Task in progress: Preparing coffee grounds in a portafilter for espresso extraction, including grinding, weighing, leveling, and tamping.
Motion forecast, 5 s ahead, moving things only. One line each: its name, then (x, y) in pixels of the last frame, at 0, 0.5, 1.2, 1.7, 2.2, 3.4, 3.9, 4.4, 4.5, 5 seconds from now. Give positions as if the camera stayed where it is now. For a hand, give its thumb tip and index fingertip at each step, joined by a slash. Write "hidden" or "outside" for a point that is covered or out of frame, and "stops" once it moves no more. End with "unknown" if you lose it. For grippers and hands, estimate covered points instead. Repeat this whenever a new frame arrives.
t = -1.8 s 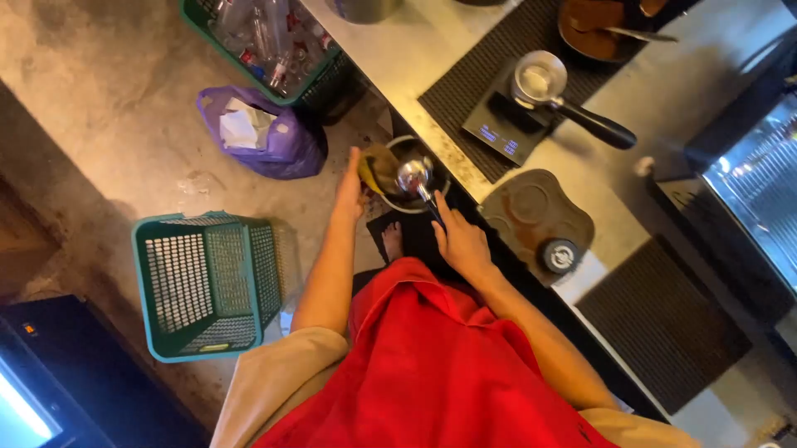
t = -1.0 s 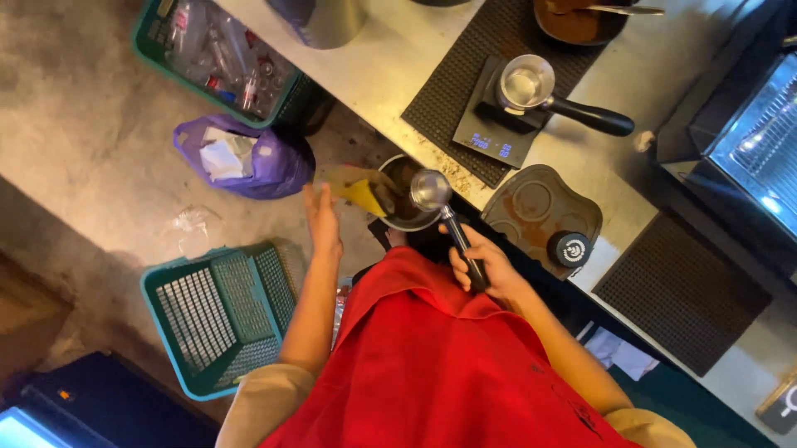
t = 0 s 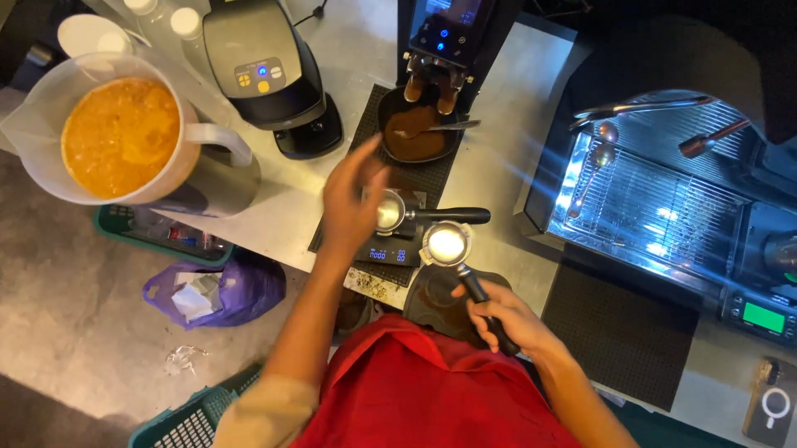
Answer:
steel portafilter with black handle: (464, 274) (369, 320) (357, 334) (361, 334) (365, 331) (435, 368) (615, 326) (608, 315) stops
stained yellow-brown cloth: (352, 314) (320, 314) (323, 313) (339, 309) (342, 308) (314, 313) (314, 313) (314, 313) (314, 313) hidden
left hand: (386, 170)/(380, 137) (286, 317)/(305, 321) (291, 329)/(307, 322) (343, 333)/(340, 347) (337, 357)/(339, 330) (458, 368)/(455, 332) (604, 388)/(603, 358) (441, 321)/(451, 310) (379, 303)/(396, 292) (333, 199)/(344, 198)
right hand: (475, 308)/(457, 297) (387, 347)/(378, 348) (365, 367)/(355, 358) (371, 356)/(358, 357) (378, 355)/(361, 352) (438, 386)/(438, 391) (613, 361)/(630, 341) (523, 226)/(540, 212) (492, 163)/(514, 136) (455, 139)/(450, 131)

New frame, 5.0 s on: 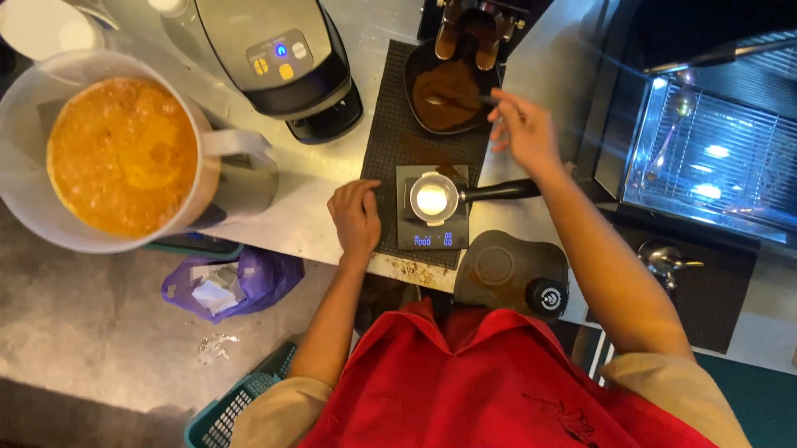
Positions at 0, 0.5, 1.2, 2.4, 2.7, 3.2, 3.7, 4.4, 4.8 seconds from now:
metal spoon: (476, 100) (493, 84) (495, 99) (506, 80) (509, 75) (502, 100) (504, 103) (539, 155) (507, 103)
right hand: (502, 103)/(493, 94) (519, 95)/(507, 85) (529, 96)/(515, 94) (562, 173)/(543, 164) (528, 87)/(517, 72) (534, 95)/(521, 95) (554, 100)/(533, 93) (595, 186)/(573, 180) (541, 101)/(525, 97)

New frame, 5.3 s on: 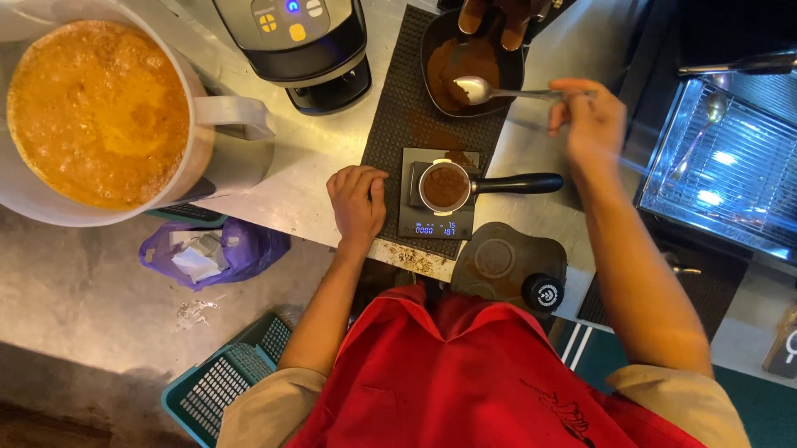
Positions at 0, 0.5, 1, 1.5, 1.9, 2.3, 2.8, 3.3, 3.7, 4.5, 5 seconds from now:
steel portafilter with black handle: (481, 185) (481, 185) (481, 185) (481, 185) (481, 185) (475, 188) (522, 294) (468, 329) (471, 330) (480, 327) (482, 327)
metal spoon: (516, 92) (555, 144) (506, 93) (523, 98) (527, 129) (487, 57) stops
metal dosing ring: (445, 185) (445, 185) (445, 185) (445, 185) (445, 185) (445, 185) (515, 259) (498, 318) (519, 277) (511, 272) (511, 272)
round black coffee distributor with white logo: (544, 292) (544, 292) (544, 292) (544, 292) (544, 292) (544, 292) (544, 292) (544, 292) (544, 292) (498, 325) (485, 307)
left hand: (378, 177)/(387, 177) (378, 178)/(388, 178) (378, 178)/(387, 178) (377, 178)/(385, 177) (378, 176)/(384, 179) (374, 176)/(383, 179) (384, 177)/(376, 169) (485, 340)/(514, 301) (504, 294)/(547, 261) (482, 344)/(510, 310) (480, 335)/(496, 300)
right hand: (572, 93)/(552, 87) (610, 167)/(591, 154) (552, 89)/(533, 89) (582, 97)/(560, 94) (590, 132)/(570, 125) (487, 163)/(502, 181) (519, 312)/(516, 334) (465, 343)/(452, 356) (471, 341)/(458, 360) (483, 343)/(476, 362) (486, 344)/(479, 360)

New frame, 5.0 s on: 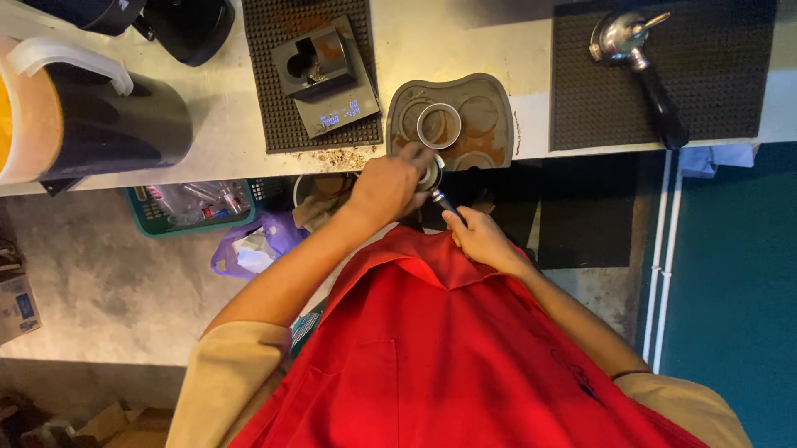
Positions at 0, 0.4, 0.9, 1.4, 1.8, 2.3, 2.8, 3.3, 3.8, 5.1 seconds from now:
steel portafilter with black handle: (438, 198) (439, 196) (438, 194) (428, 196) (229, 89) (149, 22) (163, 25) (270, 89) outside outside
round black coffee distributor with white logo: (417, 171) (421, 177) (421, 169) (494, 136) stops
left hand: (424, 202)/(428, 159) (419, 202)/(417, 203) (422, 198)/(441, 157) (483, 200)/(487, 170) (250, 164)/(208, 145) (281, 118)/(261, 95) (284, 119)/(268, 100) (288, 167)/(273, 150) (619, 84)/(592, 61) outside
right hand: (448, 213)/(450, 234) (449, 212)/(452, 231) (452, 209)/(456, 228) (453, 211)/(468, 237) (261, 106)/(270, 128) (162, 39)/(191, 57) (169, 48)/(201, 59) (280, 112)/(324, 127) outside outside

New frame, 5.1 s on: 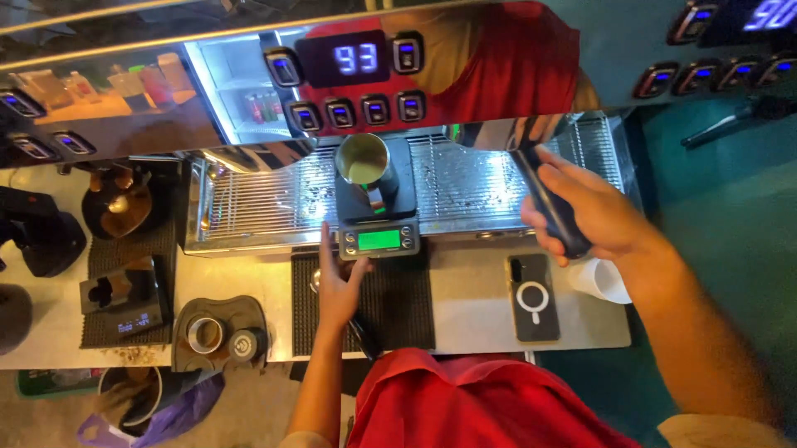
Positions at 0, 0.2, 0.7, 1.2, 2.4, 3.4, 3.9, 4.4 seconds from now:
steel portafilter with black handle: (342, 311) (342, 311) (342, 311) (342, 311) (303, 311) (99, 280) (105, 285) (105, 285)
metal dosing ring: (205, 335) (205, 335) (205, 335) (205, 335) (200, 335) (65, 282) (70, 295) (70, 295)
black scale with green display: (376, 205) (385, 202) (457, 200) stops
small steel pitcher with green tag: (365, 165) (375, 160) (460, 163) stops
left hand: (363, 257)/(319, 222) (381, 250)/(344, 213) (451, 248)/(408, 205) (428, 285)/(394, 255) (207, 353)/(206, 317) (100, 316)/(78, 278) (68, 328)/(31, 297) (80, 354)/(65, 329)
right hand: (548, 168)/(525, 153) (553, 175)/(517, 174) (489, 219)/(497, 187) (643, 191)/(649, 165) (304, 326)/(304, 321) (105, 286)/(103, 272) (145, 333)/(134, 312) (203, 345)/(218, 313)

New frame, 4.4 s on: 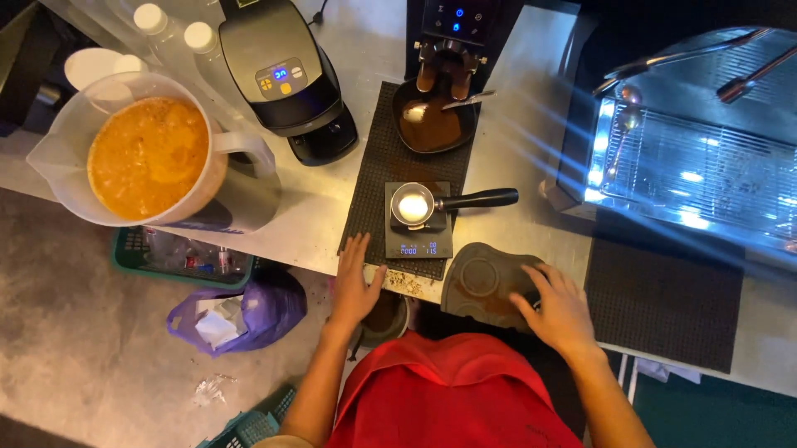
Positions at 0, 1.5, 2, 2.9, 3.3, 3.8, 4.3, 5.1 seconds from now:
left hand: (385, 266)/(369, 234) (747, 327)/(749, 314) (767, 338)/(748, 301) (759, 327)/(737, 300) (759, 326)/(747, 302) (754, 325)/(759, 311) stops
right hand: (512, 298)/(521, 268) (771, 346)/(782, 328) (758, 333)/(765, 312) (756, 333)/(758, 313) stops

